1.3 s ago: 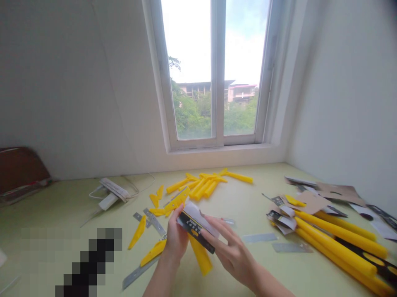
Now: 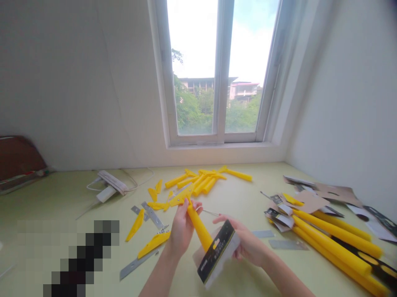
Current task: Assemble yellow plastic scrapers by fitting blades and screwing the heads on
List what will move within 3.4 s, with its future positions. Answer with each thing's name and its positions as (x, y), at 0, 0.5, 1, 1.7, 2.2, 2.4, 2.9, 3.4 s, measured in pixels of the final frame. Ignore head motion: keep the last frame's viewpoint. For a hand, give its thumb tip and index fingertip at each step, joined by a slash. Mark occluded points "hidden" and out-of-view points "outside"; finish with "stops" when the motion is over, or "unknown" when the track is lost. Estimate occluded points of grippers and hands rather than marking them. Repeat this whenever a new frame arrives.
yellow scraper with fitted blade: (198, 226) (197, 218) (220, 245) (236, 243) (238, 238) (240, 236) (232, 243) (240, 255)
black and white cardboard sleeve: (218, 253) (213, 236) (210, 221) (217, 217) (220, 212) (223, 207) (211, 200) (214, 216)
left hand: (188, 201)/(191, 203) (188, 200)/(193, 201) (210, 212)/(210, 206) (202, 203)/(210, 201) (211, 220)/(202, 203) (213, 222)/(209, 219) (198, 205)/(197, 208) (206, 219)/(208, 212)
right hand: (222, 234)/(214, 222) (219, 227)/(215, 228) (231, 217)/(222, 214) (225, 216)/(217, 211) (228, 212)/(221, 210) (231, 210)/(224, 207) (220, 227)/(216, 208) (222, 218)/(220, 223)

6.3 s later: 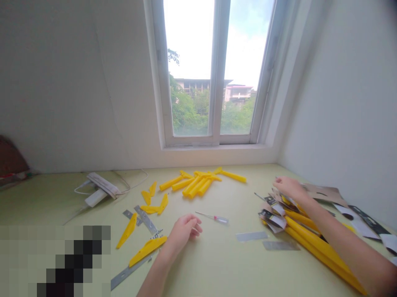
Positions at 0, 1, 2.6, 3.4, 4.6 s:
yellow scraper handle: (232, 176) (231, 177) (165, 258) (209, 261) (217, 258)
metal scraper blade: (149, 224) (149, 224) hidden (222, 206) (210, 214)
left hand: (197, 220)/(200, 223) (196, 223)/(201, 224) (173, 200)/(177, 213) (207, 219)/(210, 222) (209, 217)/(214, 217)

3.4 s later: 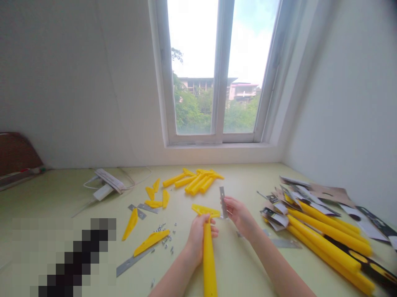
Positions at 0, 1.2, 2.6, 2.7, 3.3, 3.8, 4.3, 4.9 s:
yellow scraper handle: (208, 252) (216, 249) (215, 244) (216, 244) (213, 244) (209, 245) (208, 246) (213, 247)
metal scraper blade: (223, 202) (212, 210) (211, 200) (211, 200) (216, 194) (207, 202) stops
left hand: (209, 214)/(211, 217) (211, 213)/(215, 213) (205, 205)/(207, 201) (205, 205)/(207, 200) (199, 203)/(202, 201) (197, 203)/(200, 202) (194, 201)/(202, 202) (198, 204)/(203, 202)
right hand: (224, 200)/(222, 199) (216, 210)/(213, 209) (221, 205)/(218, 201) (222, 205)/(217, 200) (230, 197)/(228, 196) (220, 204)/(218, 201) (216, 207)/(214, 204) (217, 206)/(214, 202)

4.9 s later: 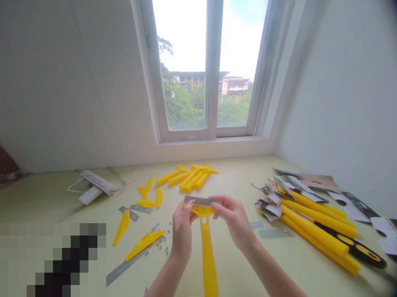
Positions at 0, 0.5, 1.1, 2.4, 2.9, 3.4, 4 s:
left hand: (192, 201)/(198, 199) (193, 202)/(194, 201) (193, 201)/(198, 199) (195, 203)/(201, 202) (198, 207)/(206, 208) (199, 208)/(206, 212) (201, 208)/(207, 213)
right hand: (212, 203)/(209, 198) (213, 202)/(209, 204) (214, 200)/(211, 201) (215, 202)/(218, 208) (212, 205)/(216, 212) stops

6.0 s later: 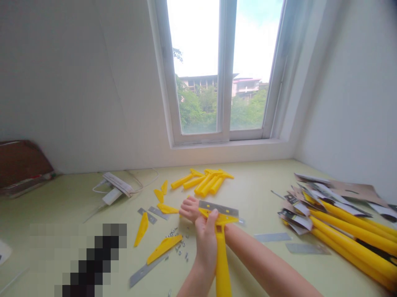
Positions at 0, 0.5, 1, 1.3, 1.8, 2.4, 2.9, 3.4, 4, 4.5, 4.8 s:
yellow scraper handle: (222, 256) (221, 257) (220, 261) (222, 264) (222, 265) (225, 265) (224, 265) (224, 267) stops
yellow plastic clamp plate: hidden (183, 211) (204, 196) (237, 195) (228, 209) (226, 212) (223, 215) (224, 215) (225, 216) stops
left hand: (217, 208)/(218, 206) (215, 209)/(217, 204) (214, 208)/(217, 208) (221, 212)/(223, 215) (223, 215)/(226, 218) (220, 212)/(229, 225) (217, 210)/(229, 221) (220, 210)/(230, 221) (219, 211)/(230, 224) (218, 213)/(227, 222) (218, 215)/(226, 224)

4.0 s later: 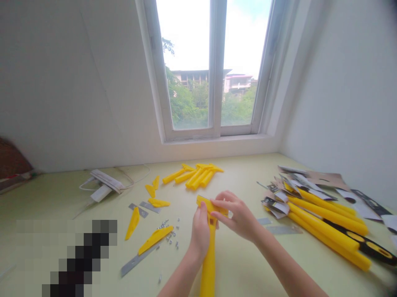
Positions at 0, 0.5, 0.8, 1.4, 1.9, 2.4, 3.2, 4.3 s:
right hand: (215, 213)/(209, 205) (216, 213)/(208, 208) (217, 212)/(209, 210) (218, 211)/(211, 213) (217, 212)/(210, 213) (218, 208)/(213, 210) (218, 204)/(210, 206) (221, 204)/(221, 207)

